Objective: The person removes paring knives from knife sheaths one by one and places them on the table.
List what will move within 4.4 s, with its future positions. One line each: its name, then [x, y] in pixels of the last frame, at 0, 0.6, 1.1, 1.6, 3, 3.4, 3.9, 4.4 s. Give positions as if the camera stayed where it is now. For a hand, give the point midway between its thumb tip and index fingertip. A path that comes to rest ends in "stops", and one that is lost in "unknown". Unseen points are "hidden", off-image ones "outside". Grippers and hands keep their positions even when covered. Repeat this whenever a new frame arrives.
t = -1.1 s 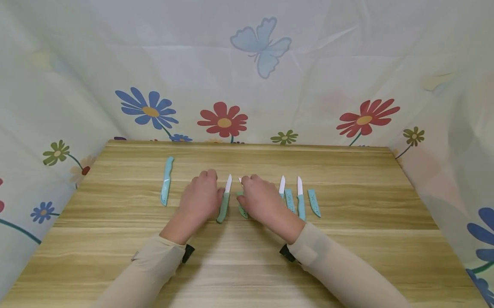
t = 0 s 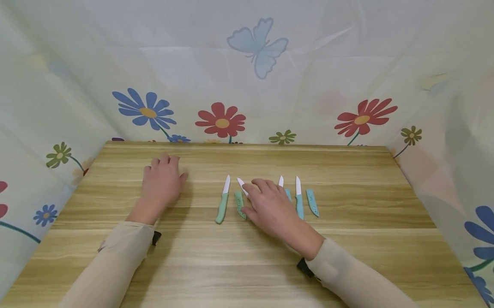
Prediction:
blue paring knife with white blade: [167, 169] [167, 169] hidden hidden [172, 179] [177, 168] [192, 164] [208, 165]
blue knife sheath: [163, 193] [163, 193] [163, 193] [167, 193] [183, 190] [191, 182] [209, 177] [230, 177]
left hand: [179, 167] [167, 163] [165, 163] [164, 164] [169, 168] [174, 161] [186, 151] [199, 153]
right hand: [239, 197] [237, 201] [235, 200] [214, 193] [190, 197] [197, 192] [214, 186] [233, 182]

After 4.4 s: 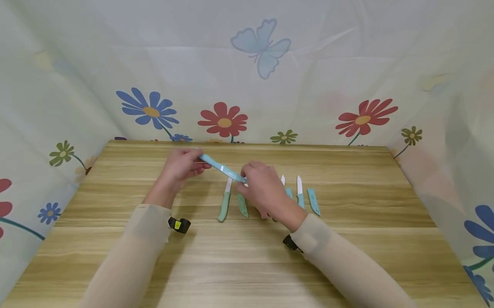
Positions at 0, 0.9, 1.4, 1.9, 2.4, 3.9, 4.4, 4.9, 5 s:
blue paring knife with white blade: [214, 163] [238, 170] [244, 173] [249, 177] [249, 178] [251, 179] [252, 181] stops
blue knife sheath: [234, 175] [262, 175] [270, 176] [274, 177] [273, 178] [272, 179] [270, 180] stops
left hand: [202, 152] [222, 163] [229, 169] [233, 174] [233, 174] [247, 180] [246, 183] stops
right hand: [236, 181] [264, 178] [271, 178] [273, 179] [273, 180] stops

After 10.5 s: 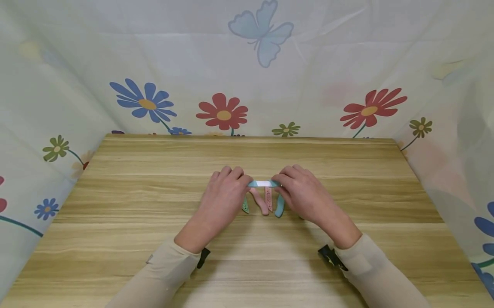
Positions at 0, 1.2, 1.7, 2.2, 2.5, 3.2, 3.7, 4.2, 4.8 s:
blue paring knife with white blade: [254, 183] [252, 182] [251, 181] [250, 181] [248, 180] [245, 177] [241, 174] [231, 171] [212, 171]
blue knife sheath: [275, 184] [277, 182] [277, 181] [278, 181] [279, 180] [280, 179] [280, 179] [275, 178] [250, 178]
left hand: [245, 186] [242, 184] [240, 183] [239, 183] [237, 182] [235, 181] [232, 177] [222, 174] [203, 177]
right hand: [268, 186] [271, 184] [272, 183] [273, 182] [274, 181] [275, 180] [275, 180] [267, 179] [243, 178]

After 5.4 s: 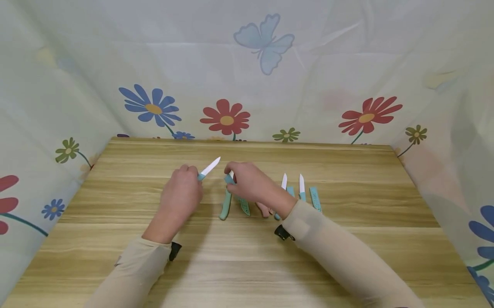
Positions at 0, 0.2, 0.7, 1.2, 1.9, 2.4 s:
blue paring knife with white blade: [202, 175] [201, 177] [201, 183] [200, 185] stops
blue knife sheath: [230, 181] [226, 186] [215, 199] [211, 206] stops
left hand: [193, 181] [192, 183] [191, 188] [190, 191] [191, 194] [194, 195]
right hand: [222, 179] [218, 179] [207, 185] [206, 193] [207, 190] [209, 185]

